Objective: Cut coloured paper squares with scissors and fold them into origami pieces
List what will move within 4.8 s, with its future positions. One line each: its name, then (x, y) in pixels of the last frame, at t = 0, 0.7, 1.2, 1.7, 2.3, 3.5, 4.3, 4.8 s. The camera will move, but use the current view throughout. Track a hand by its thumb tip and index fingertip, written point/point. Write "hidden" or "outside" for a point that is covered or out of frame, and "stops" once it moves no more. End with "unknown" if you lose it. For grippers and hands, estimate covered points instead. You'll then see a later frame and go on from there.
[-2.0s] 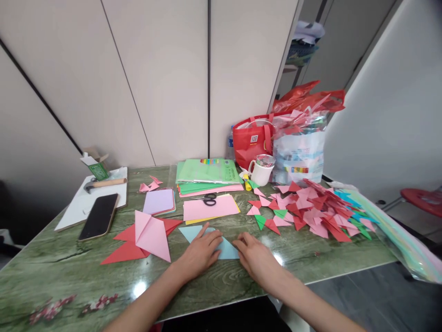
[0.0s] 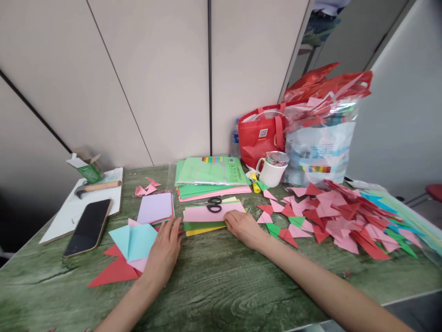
pink paper sheet: (213, 214) (218, 214) (219, 222) (229, 240) (241, 254) stops
bunch of small pink, red and green origami pieces: (287, 224) (283, 217) (319, 185) (323, 192) stops
left hand: (180, 235)/(184, 218) (186, 228)/(192, 223) (187, 246)/(196, 234) (197, 270)/(210, 258) (200, 281)/(212, 270) (214, 285)/(221, 266) (216, 288)/(223, 266) (216, 290)/(222, 267)
right hand: (229, 220)/(227, 222) (273, 228)/(272, 217) (294, 190)/(299, 187) (232, 262)/(222, 257) (220, 270)/(221, 265) (232, 258)/(221, 257) (234, 261)/(225, 257) (237, 262)/(228, 256)

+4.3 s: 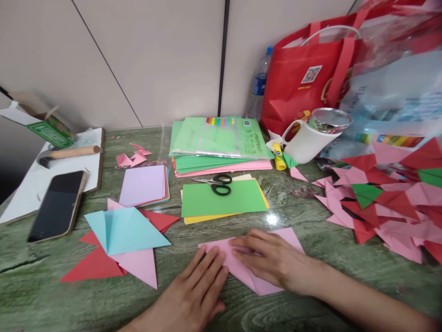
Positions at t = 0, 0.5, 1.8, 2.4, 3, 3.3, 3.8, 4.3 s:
left hand: (221, 297)/(230, 270) (219, 298)/(228, 270) (216, 299)/(228, 271) (216, 297)/(229, 270) (217, 298)/(228, 270) (215, 297)/(227, 269) (216, 291)/(222, 259) (231, 312)/(224, 253)
right hand: (247, 267)/(233, 258) (249, 267)/(237, 256) (251, 266)/(238, 256) (251, 266)/(238, 256) (251, 265)/(239, 257) (252, 265)/(239, 257) (251, 266)/(238, 257) (248, 267)/(241, 262)

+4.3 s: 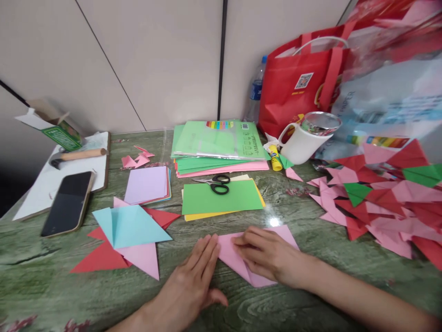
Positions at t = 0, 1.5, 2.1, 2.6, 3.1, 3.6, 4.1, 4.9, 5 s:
pink paper sheet: (253, 255) (256, 261) (248, 256) (220, 242) (230, 249) (232, 248) (226, 250) stops
left hand: (228, 301)/(222, 247) outside/(252, 286) outside/(251, 286) (215, 274)/(213, 259) (227, 261)/(234, 259) (226, 259)/(237, 251) (227, 258)/(236, 231) (228, 261)/(242, 240) (228, 262)/(242, 240)
right hand: (244, 260)/(238, 256) (207, 244)/(220, 240) (194, 235)/(215, 233) (263, 225)/(255, 212) (257, 235)/(253, 221) (253, 238)/(246, 212) (255, 270)/(246, 252) (252, 299)/(243, 253) (249, 289)/(241, 254)

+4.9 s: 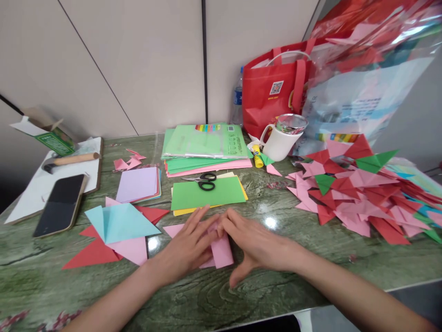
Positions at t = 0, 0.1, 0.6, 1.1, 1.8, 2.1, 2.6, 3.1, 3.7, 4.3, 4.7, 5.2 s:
left hand: (212, 251)/(224, 230) (212, 251)/(224, 230) (209, 253)/(226, 246) (209, 254)/(230, 251) (211, 256)/(231, 256) (212, 260)/(232, 259) (212, 261)/(231, 261) stops
right hand: (231, 281)/(224, 241) (228, 273)/(222, 242) (251, 277)/(238, 264) (258, 250)/(245, 253) (246, 255)/(237, 251) (245, 252)/(238, 253) (244, 254)/(237, 253) (246, 254)/(237, 253) (245, 254)/(237, 253) (245, 254)/(237, 253) (245, 254)/(238, 253) (248, 256)/(246, 256)

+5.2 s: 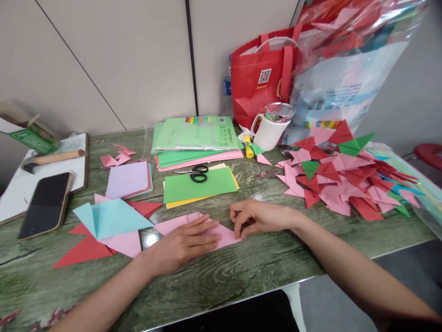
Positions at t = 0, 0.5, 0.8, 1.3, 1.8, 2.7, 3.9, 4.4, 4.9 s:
pink paper sheet: (200, 234) (200, 234) (200, 235) (199, 236) (199, 236) (195, 244) (193, 249) (193, 252) (194, 257)
left hand: (204, 249)/(220, 247) (203, 249)/(221, 247) (204, 250)/(220, 247) (204, 251)/(219, 247) (204, 253)/(220, 248) (210, 262)/(219, 252) (202, 259)/(221, 258) (203, 259)/(220, 259) (201, 255)/(218, 250)
right hand: (238, 241)/(237, 242) (238, 242)/(237, 242) (238, 242)/(237, 242) (238, 243)/(236, 243) (238, 243)/(236, 243) (238, 241)/(225, 239) (218, 224)/(202, 220) (242, 243)/(237, 240) (246, 237)/(237, 234)

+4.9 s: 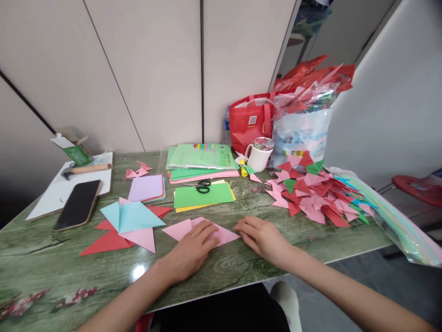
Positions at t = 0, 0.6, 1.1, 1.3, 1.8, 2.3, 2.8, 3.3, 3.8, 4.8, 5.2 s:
pink paper sheet: (203, 231) (194, 208) (188, 186) (168, 200) (145, 212) (134, 221) stops
green paper sheet: (203, 196) (203, 196) (203, 196) (203, 196) (201, 195) (207, 190) (201, 186) (212, 215) (228, 228) (229, 226) (228, 224)
left hand: (205, 246)/(219, 243) (179, 234)/(196, 230) (147, 206)/(154, 197) (162, 208)/(173, 199) (181, 209)/(181, 198) (175, 208)/(177, 201) (171, 207)/(173, 204) (188, 225)/(194, 224) (200, 228)/(201, 226) (197, 237)/(207, 226) (206, 242)/(212, 232)
right hand: (242, 233)/(234, 232) (217, 208)/(217, 213) (203, 196)/(202, 194) (184, 206)/(182, 203) (210, 204)/(207, 200) (214, 198)/(211, 201) (216, 191)/(214, 193) (230, 226)/(228, 228) (204, 238)/(209, 231) (216, 222)/(209, 221) (217, 222)/(209, 221)

